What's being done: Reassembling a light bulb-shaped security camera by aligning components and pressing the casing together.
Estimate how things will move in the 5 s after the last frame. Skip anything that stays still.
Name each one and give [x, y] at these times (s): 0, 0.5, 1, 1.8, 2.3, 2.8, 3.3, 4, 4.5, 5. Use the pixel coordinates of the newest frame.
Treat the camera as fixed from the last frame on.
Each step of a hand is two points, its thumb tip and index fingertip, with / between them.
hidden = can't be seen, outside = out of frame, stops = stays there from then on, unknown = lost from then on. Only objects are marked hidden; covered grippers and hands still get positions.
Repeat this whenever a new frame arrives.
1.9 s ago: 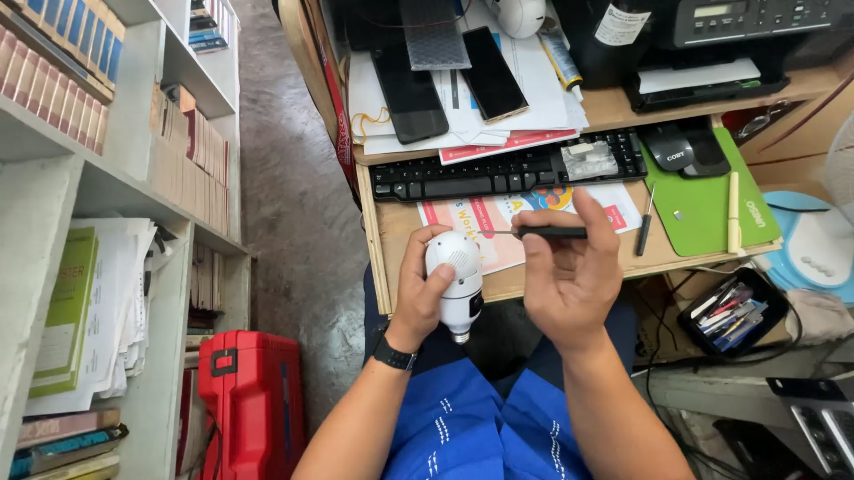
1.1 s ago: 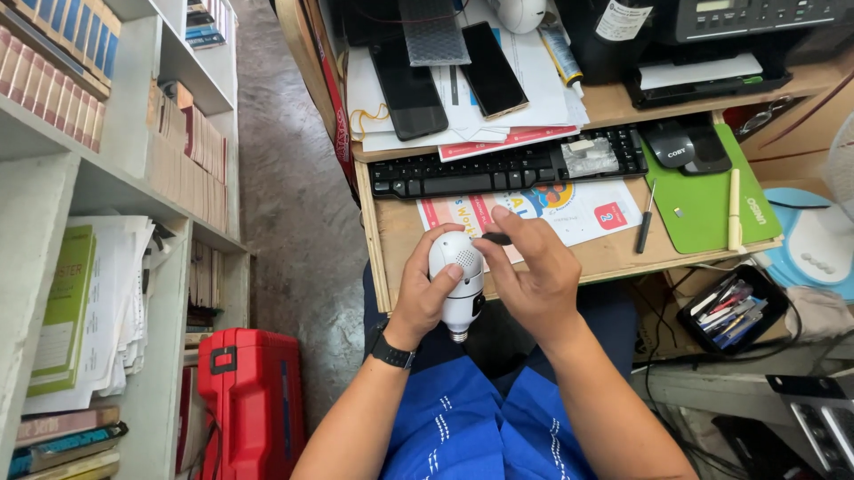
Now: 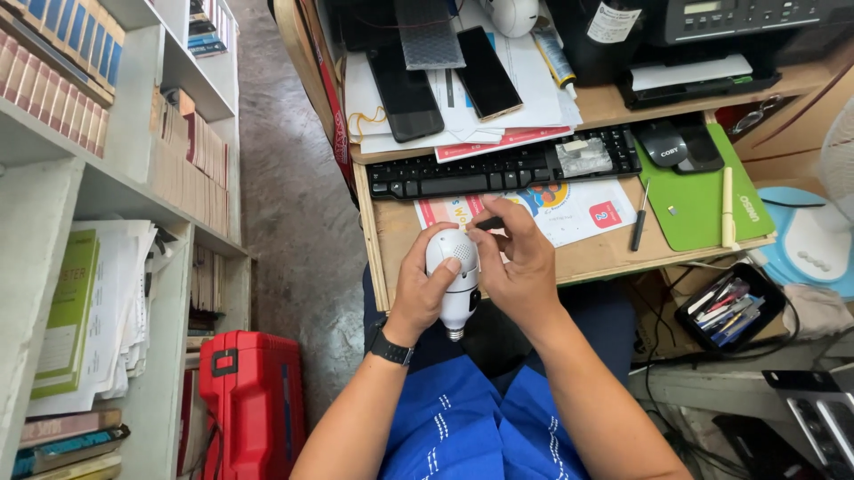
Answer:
white light bulb camera: [454, 277] [454, 276] [453, 275] [452, 275] [445, 270] [443, 263] [505, 240] [513, 243] [514, 251] [524, 251]
black precision screwdriver: [487, 224] [510, 254] [493, 260] [490, 263] [581, 217] [564, 234] hidden hidden hidden hidden
left hand: [458, 259]/[456, 221] [451, 255]/[453, 220] [453, 254]/[451, 219] [453, 252]/[451, 221] [436, 241]/[438, 215] [403, 240]/[418, 206] [482, 262]/[453, 219] [515, 280]/[495, 239] [533, 301]/[484, 230] [532, 286]/[494, 244]
right hand: [478, 230]/[491, 195] [497, 265]/[543, 213] [479, 264]/[502, 229] [472, 266]/[490, 246] [565, 213]/[605, 223] [552, 227]/[561, 216] [560, 239]/[564, 212] [557, 203]/[533, 208] [564, 232]/[526, 188] [570, 216]/[530, 192]

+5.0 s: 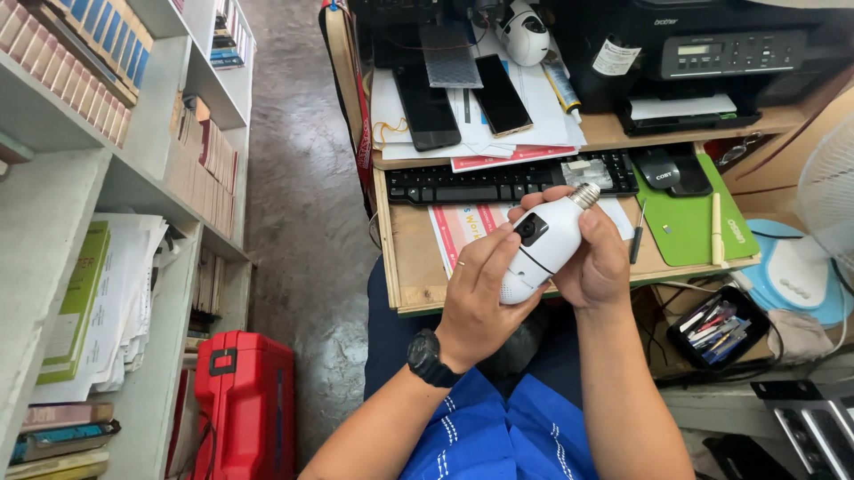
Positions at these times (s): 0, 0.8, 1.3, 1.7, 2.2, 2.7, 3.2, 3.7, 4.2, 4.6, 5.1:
white light bulb camera: [540, 245] [522, 251] [498, 232] [501, 232] [523, 216] [532, 217] [530, 212] [527, 217] stops
left hand: [547, 278]/[517, 234] [483, 251]/[512, 224] [469, 240]/[488, 212] [474, 242]/[495, 208] [516, 258]/[487, 184] [517, 263]/[495, 203] [532, 252]/[492, 196] [530, 254]/[500, 196] [529, 258]/[499, 200] [531, 259]/[498, 202] [523, 265]/[494, 206]
right hand: [583, 215]/[546, 194] [564, 223]/[532, 197] [539, 204]/[500, 178] [552, 203]/[510, 178] [564, 203]/[543, 164] [569, 197]/[552, 160] [574, 189]/[559, 151] [573, 190]/[554, 157] [575, 194]/[554, 162] [575, 196]/[556, 162] [578, 199]/[553, 169]

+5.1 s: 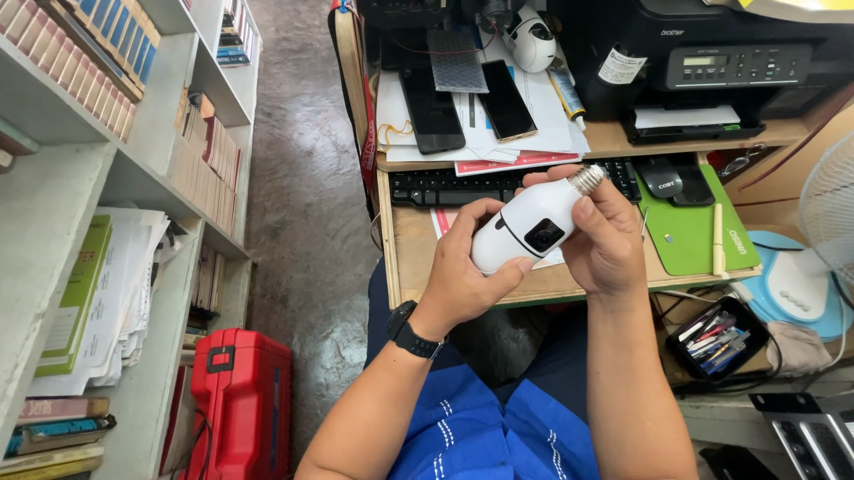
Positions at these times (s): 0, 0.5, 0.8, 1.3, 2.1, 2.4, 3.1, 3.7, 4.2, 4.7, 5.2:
white light bulb camera: [530, 224] [528, 224] [530, 225] [528, 226] [494, 237] [499, 248] [500, 253] [484, 273] stops
white light bulb camera: [530, 40] [530, 40] [530, 40] [530, 40] [530, 40] [539, 34] [546, 49] [513, 172] [521, 208] [524, 211] [520, 216]
left hand: [525, 266]/[498, 207] [530, 264]/[497, 206] [532, 260]/[500, 206] [531, 264]/[499, 206] [487, 268]/[484, 212] [489, 289]/[492, 218] [506, 302]/[491, 228] [501, 214]/[488, 158] [520, 252]/[497, 185] [516, 253]/[504, 190] [492, 239]/[522, 200]
right hand: [582, 202]/[558, 171] [587, 191]/[556, 165] [577, 187]/[560, 172] [574, 191]/[560, 176] [546, 153]/[558, 132] [536, 60]/[565, 21] [540, 80]/[570, 45] [502, 227]/[540, 169] [565, 175]/[553, 144] [559, 170]/[553, 149] [545, 167]/[537, 145]

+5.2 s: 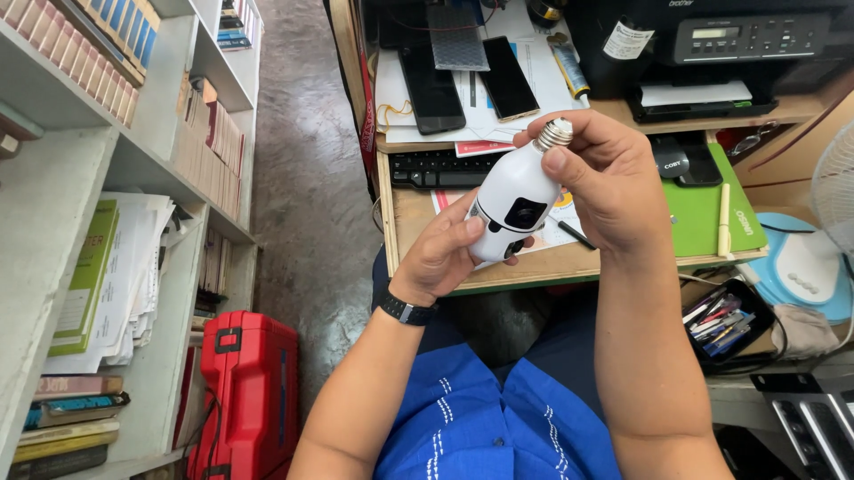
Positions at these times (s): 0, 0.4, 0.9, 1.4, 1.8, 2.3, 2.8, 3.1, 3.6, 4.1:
white light bulb camera: [483, 256] [483, 256] [483, 256] [483, 256] [498, 221] [511, 193] stops
white light bulb camera: [515, 199] [516, 191] [526, 192] [551, 193] [578, 226] [580, 204] [576, 204] [572, 203] [569, 202] [579, 207]
left hand: [487, 222]/[519, 183] [504, 225]/[500, 168] [494, 211]/[502, 171] [492, 210]/[501, 172] [499, 254]/[482, 198] [514, 238]/[490, 170] [506, 240]/[487, 173] [517, 234]/[483, 167] [518, 224]/[476, 167] [514, 243]/[485, 168]
right hand: [539, 149]/[533, 127] [535, 145]/[536, 122] [545, 141]/[543, 123] [587, 129]/[582, 122] [559, 178]/[572, 170] [544, 162]/[549, 131] [534, 164]/[544, 139] [534, 160]/[544, 137] [533, 165]/[543, 145] [539, 169]/[546, 145]

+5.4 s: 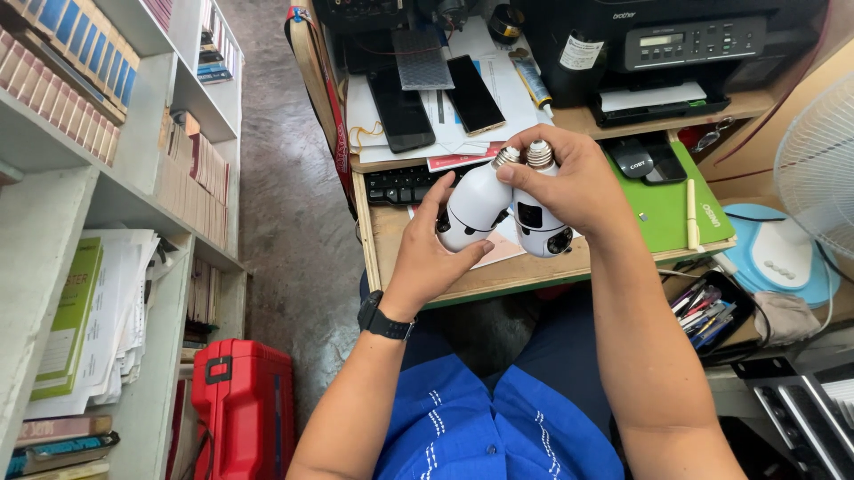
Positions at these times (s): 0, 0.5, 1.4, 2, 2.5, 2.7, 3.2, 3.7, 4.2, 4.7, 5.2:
white light bulb camera: [475, 204] [476, 204] [486, 201] [487, 201] [485, 201] [483, 201] [448, 210] [423, 224] [444, 246] [430, 241] [443, 251]
white light bulb camera: [542, 209] [544, 210] [542, 211] [539, 207] [543, 208] [546, 208] [527, 199] [507, 204] [502, 188] [493, 193] [496, 192]
left hand: [490, 248]/[450, 174] [484, 250]/[458, 180] [499, 238]/[459, 182] [496, 238]/[455, 179] [493, 242]/[456, 177] [492, 242]/[461, 177] [462, 234]/[445, 191] [415, 214]/[441, 210] [426, 255]/[468, 204] [407, 249]/[457, 202] [439, 270]/[463, 214]
right hand: [497, 176]/[506, 154] [502, 177]/[507, 153] [518, 157]/[515, 145] [519, 153]/[518, 146] [519, 157]/[519, 139] [517, 162]/[518, 139] [538, 130]/[529, 132] [544, 164]/[532, 167] [540, 141]/[535, 140] [528, 145]/[520, 132] [526, 142]/[526, 135]

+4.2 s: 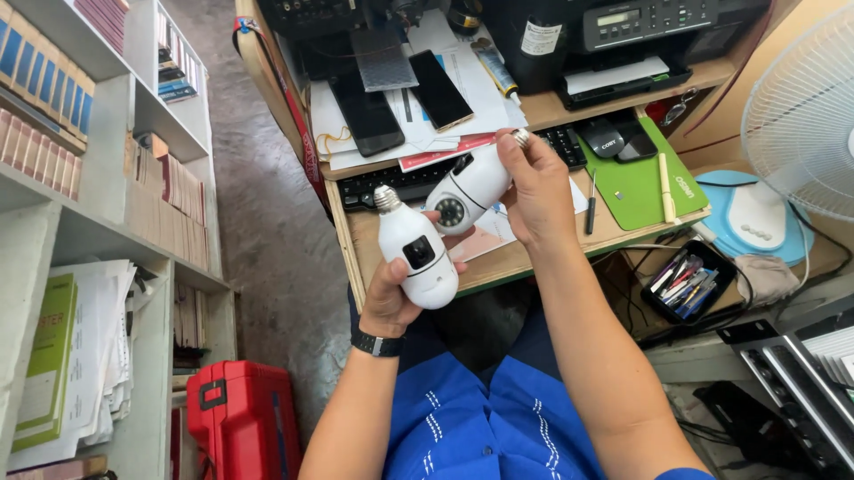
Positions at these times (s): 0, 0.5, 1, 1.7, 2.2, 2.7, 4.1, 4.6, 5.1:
white light bulb camera: [416, 253] [401, 250] [418, 257] [422, 256] [400, 239] [418, 226] [436, 204] stops
white light bulb camera: [472, 185] [463, 193] [467, 191] [465, 192] [506, 113] [480, 66] [472, 58] stops
left hand: [398, 265]/[438, 206] [377, 261]/[426, 206] [415, 277]/[435, 216] [432, 279]/[440, 219] [394, 248]/[419, 197] [418, 243]/[415, 205] [463, 238]/[421, 197] [457, 237]/[409, 186] [457, 233]/[406, 185]
right hand: [504, 135]/[500, 134] [491, 141]/[482, 129] [490, 138]/[490, 130] [493, 142]/[488, 133] [555, 103]/[554, 100] [480, 94]/[506, 93] [438, 209]/[443, 146] [441, 207]/[442, 143] [438, 205]/[448, 139]

